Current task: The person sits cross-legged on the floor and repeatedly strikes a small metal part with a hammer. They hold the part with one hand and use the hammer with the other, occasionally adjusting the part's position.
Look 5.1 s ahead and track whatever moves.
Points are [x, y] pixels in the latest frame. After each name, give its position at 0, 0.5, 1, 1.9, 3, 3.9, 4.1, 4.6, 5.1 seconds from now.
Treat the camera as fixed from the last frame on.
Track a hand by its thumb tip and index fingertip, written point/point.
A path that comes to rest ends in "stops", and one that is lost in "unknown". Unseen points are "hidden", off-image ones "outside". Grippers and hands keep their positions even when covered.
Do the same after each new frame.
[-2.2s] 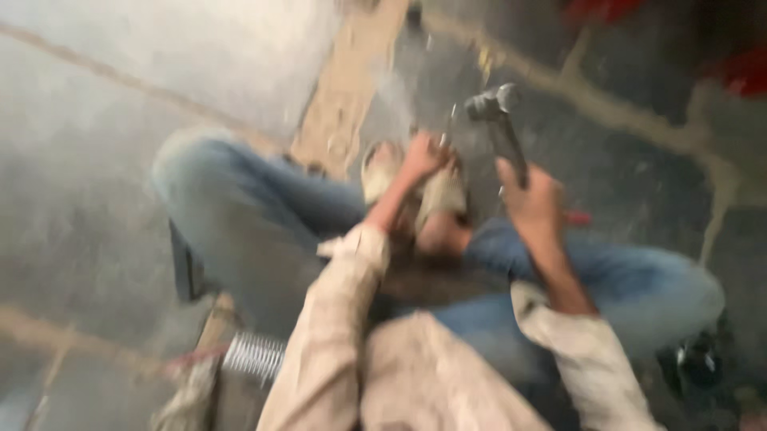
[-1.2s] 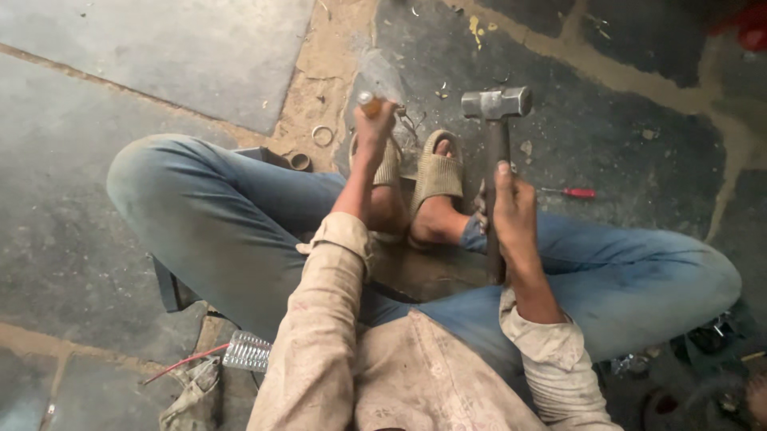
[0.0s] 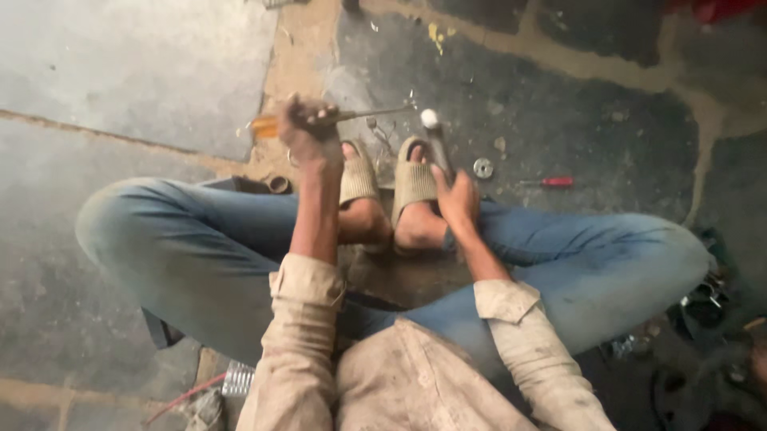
steel hammer with dark handle: [440, 153] [434, 138] [435, 137] [501, 127] [471, 140] [451, 122] [572, 172] [583, 212] [463, 175]
long screwdriver with orange handle: [330, 117] [319, 118] [322, 115] [360, 129] [351, 138] [375, 142] [377, 139] [382, 141] [387, 142]
left hand: [293, 99]/[302, 112] [282, 96]/[293, 114] [275, 95]/[283, 118] [322, 101]/[321, 124] [371, 128]/[369, 136] [392, 135]/[385, 142] [392, 136]/[385, 144] [400, 140]/[390, 142] [401, 142]/[396, 141]
right hand: [433, 166]/[452, 175] [433, 159]/[440, 172] [433, 167]/[443, 178] [460, 149]/[470, 145] [450, 154]/[454, 165] [446, 161]/[461, 154] [485, 197]/[488, 182] [461, 183]/[463, 174] [438, 197]/[454, 191]

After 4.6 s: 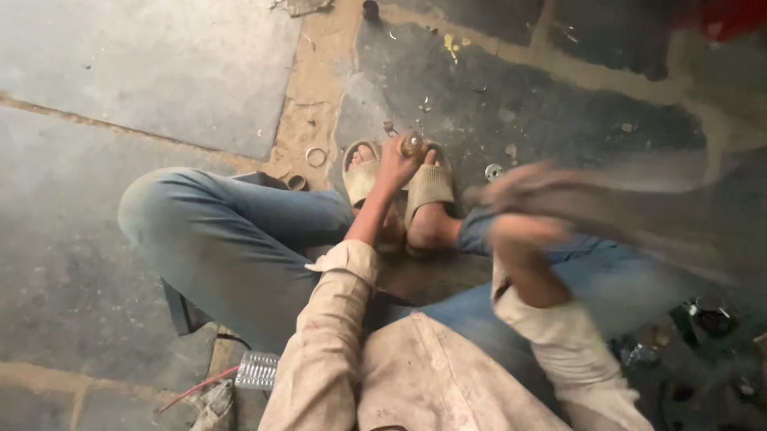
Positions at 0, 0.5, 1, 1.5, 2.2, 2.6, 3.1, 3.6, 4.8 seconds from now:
steel hammer with dark handle: [611, 215] [493, 179] [463, 172] [463, 173] [618, 147] [490, 143] [551, 111] [507, 154] [463, 177]
long screwdriver with orange handle: [410, 147] [414, 147] [333, 142] [351, 141] [404, 139] [433, 156] [416, 142] [380, 131] [372, 133]
left hand: [427, 146]/[417, 148] [428, 148]/[423, 147] [331, 119]/[338, 129] [360, 124]/[359, 130] [417, 134]/[411, 141] [435, 149]/[430, 141] [427, 141]/[422, 137] [390, 120]/[384, 126] [388, 123]/[386, 133]
right hand: [492, 186]/[493, 178] [469, 199]/[483, 194] [466, 186]/[461, 210] [464, 188]/[460, 210] [547, 193]/[526, 178] [500, 184]/[502, 195] [529, 166]/[519, 186] [504, 181]/[492, 205] [471, 193]/[463, 217]

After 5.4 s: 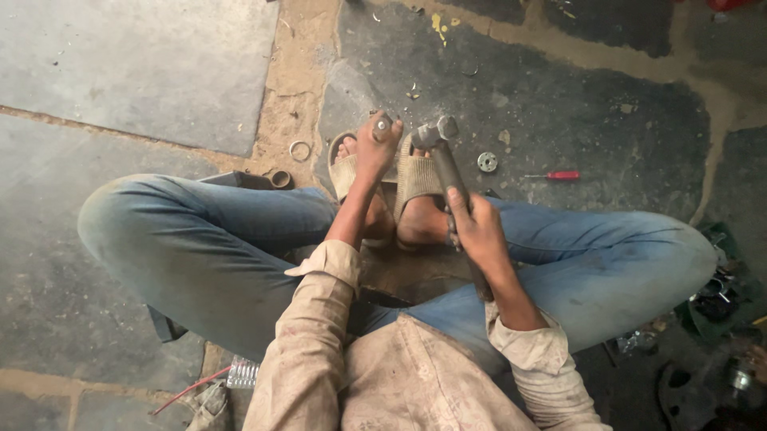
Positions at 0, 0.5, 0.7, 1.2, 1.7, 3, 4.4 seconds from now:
steel hammer with dark handle: [448, 172] [650, 187] [457, 170] [447, 168] [453, 172] [467, 173] [618, 138]
long screwdriver with orange handle: [381, 128] [402, 140] [369, 133] [380, 129] [379, 131] [373, 121] [404, 143]
left hand: [400, 123]/[392, 127] [415, 134]/[405, 135] [396, 120]/[387, 119] [397, 119]/[388, 128] [397, 121]/[388, 120] [389, 109]/[379, 108] [414, 131]/[406, 138]
right hand: [453, 192]/[451, 214] [545, 216]/[516, 191] [457, 187]/[472, 198] [453, 192]/[458, 209] [461, 196]/[460, 218] [464, 195]/[471, 205] [544, 191]/[522, 192]

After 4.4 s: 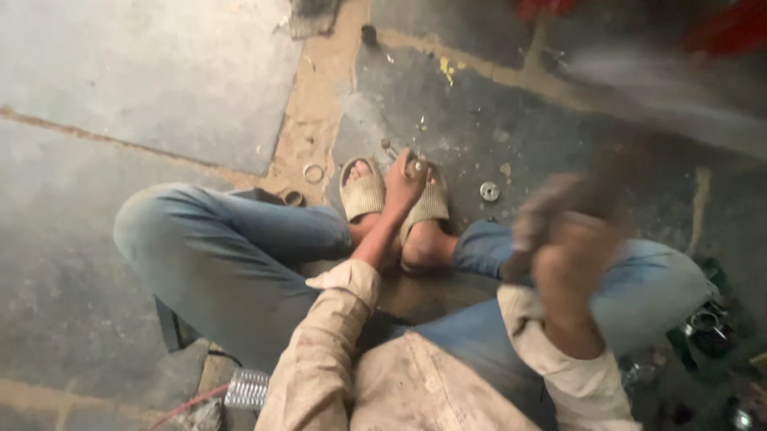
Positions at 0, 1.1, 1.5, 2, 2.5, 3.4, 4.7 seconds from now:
steel hammer with dark handle: [614, 168] [457, 205] [457, 205] [454, 205] [461, 205] [465, 202] [453, 201]
long screwdriver with orange handle: [415, 169] [382, 152] [385, 155] [398, 161] [421, 174] [384, 155] [419, 177]
left hand: [424, 158]/[416, 164] [399, 142]/[392, 151] [403, 145]/[396, 149] [412, 152]/[403, 151] [433, 165]/[423, 162] [400, 144]/[395, 150] [428, 167]/[416, 160]
right hand: [550, 212]/[529, 213] [460, 225]/[459, 248] [462, 225]/[459, 246] [458, 226]/[460, 243] [478, 217]/[484, 236] [469, 220]/[464, 243] [456, 216]/[476, 226]

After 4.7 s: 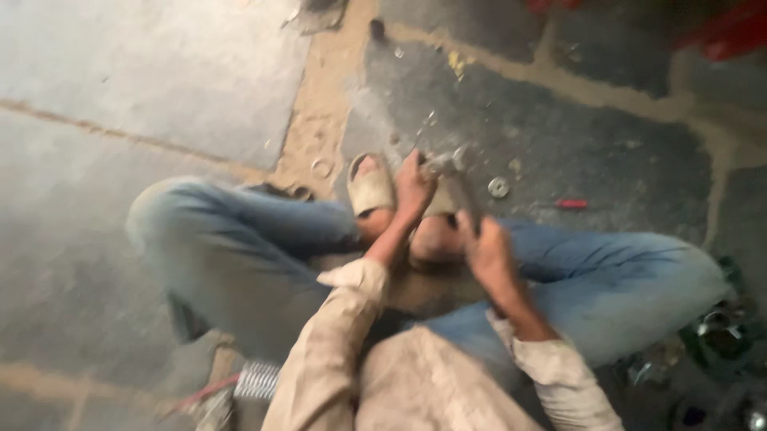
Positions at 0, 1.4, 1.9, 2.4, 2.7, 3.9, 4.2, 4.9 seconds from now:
steel hammer with dark handle: [460, 195] [638, 205] [474, 187] [460, 197] [454, 194] [460, 201] [460, 203] [453, 204]
long screwdriver with orange handle: [425, 171] [411, 159] [381, 148] [387, 151] [400, 157] [391, 153] stops
left hand: [435, 162]/[423, 155] [420, 149]/[413, 153] [399, 135]/[394, 143] [404, 142]/[398, 147] [413, 144]/[399, 135] [407, 144]/[397, 146] stops
right hand: [463, 210]/[483, 220] [532, 211]/[535, 208] [476, 211]/[468, 234] [466, 213]/[459, 237] [456, 213]/[458, 232] [467, 218]/[460, 240] [464, 218]/[458, 241] [458, 220]/[455, 242]

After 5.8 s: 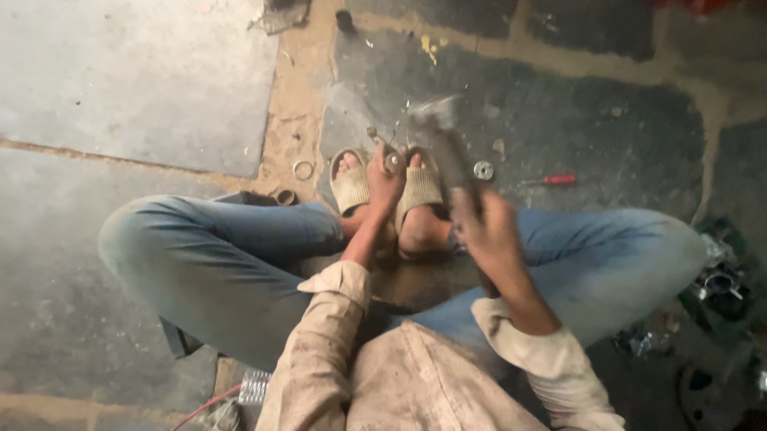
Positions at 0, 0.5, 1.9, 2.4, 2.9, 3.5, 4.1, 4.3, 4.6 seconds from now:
steel hammer with dark handle: [452, 162] [472, 130] [454, 171] [579, 126] [483, 161] [666, 197] [614, 207] [422, 172] [601, 214]
long screwdriver with orange handle: [392, 162] [398, 155] [374, 151] [394, 153] [380, 144] [385, 145] [395, 146] stops
left hand: [404, 150]/[396, 151] [408, 146]/[399, 146] [391, 140]/[379, 136] [405, 142]/[395, 149] [401, 138]/[388, 135] [399, 137]/[382, 132] [406, 138]/[394, 135] [409, 147]/[396, 131] [405, 137]/[392, 136]
right hand: [469, 199]/[465, 212] [473, 175]/[484, 191] [459, 196]/[456, 200] [540, 182]/[520, 182] [481, 188]/[479, 208] [602, 206]/[557, 192] [504, 190]/[491, 189] [429, 189]/[440, 212] [540, 195]/[497, 191]

